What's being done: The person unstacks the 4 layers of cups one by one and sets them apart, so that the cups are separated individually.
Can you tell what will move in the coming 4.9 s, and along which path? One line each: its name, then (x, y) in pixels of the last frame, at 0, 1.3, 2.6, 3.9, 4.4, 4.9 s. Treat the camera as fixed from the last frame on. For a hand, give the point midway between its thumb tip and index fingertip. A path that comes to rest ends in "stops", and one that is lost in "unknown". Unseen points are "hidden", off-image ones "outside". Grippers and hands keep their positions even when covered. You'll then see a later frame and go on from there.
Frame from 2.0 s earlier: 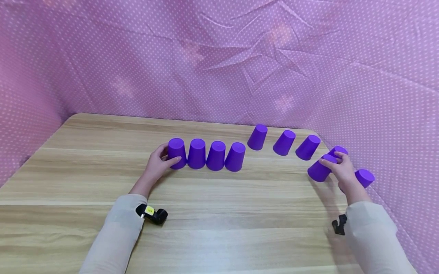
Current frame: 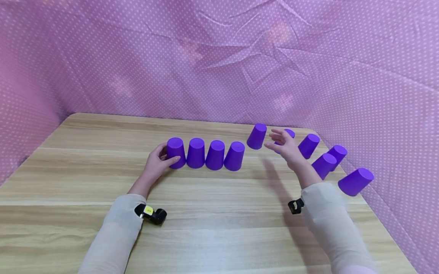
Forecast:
purple plastic cup: (235, 156) (235, 156) (243, 156) (294, 176) (318, 183) (334, 187)
right hand: (266, 137) (232, 149) (241, 148) (293, 168) (320, 176) (337, 180)

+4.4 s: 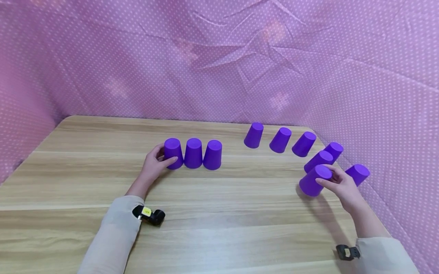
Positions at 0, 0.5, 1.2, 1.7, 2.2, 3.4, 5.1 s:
purple plastic cup: (315, 180) (330, 184) (340, 189) stops
right hand: (317, 174) (334, 177) (342, 182) (343, 183) (345, 179) (334, 147) (255, 142)

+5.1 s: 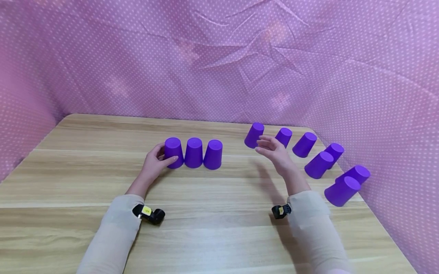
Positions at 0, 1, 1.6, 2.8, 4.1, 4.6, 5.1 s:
purple plastic cup: (213, 155) (213, 155) (213, 154) (232, 155) (277, 154) (285, 155) (289, 157)
right hand: (256, 143) (225, 147) (214, 147) (232, 146) (276, 146) (285, 146) (291, 148)

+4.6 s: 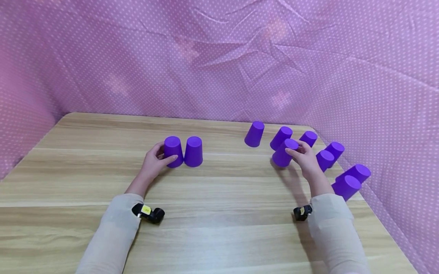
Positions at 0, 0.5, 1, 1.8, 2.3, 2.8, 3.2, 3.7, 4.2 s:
purple plastic cup: (285, 153) (289, 155) (291, 156) stops
right hand: (286, 145) (291, 147) (293, 148) (293, 146) (297, 141) (296, 133) (287, 128) (267, 127) (249, 128)

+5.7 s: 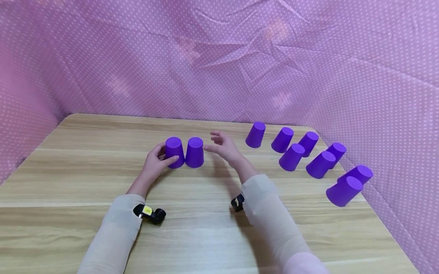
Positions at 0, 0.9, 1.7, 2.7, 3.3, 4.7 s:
purple plastic cup: (195, 152) (195, 153) (204, 153) (226, 154) (252, 159) (303, 170)
right hand: (205, 139) (191, 145) (201, 144) (225, 146) (251, 152) (305, 163)

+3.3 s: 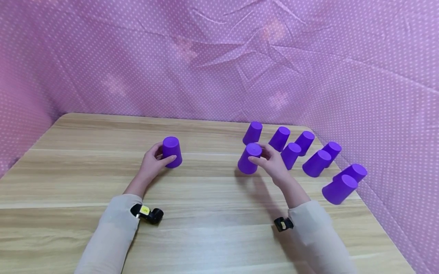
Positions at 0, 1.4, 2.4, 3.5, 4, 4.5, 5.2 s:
purple plastic cup: (250, 158) (299, 169) (304, 179) stops
purple plastic cup: (172, 152) (172, 152) (172, 152) (172, 151) (173, 151) (179, 146) (188, 138)
right hand: (249, 151) (302, 162) (306, 173) stops

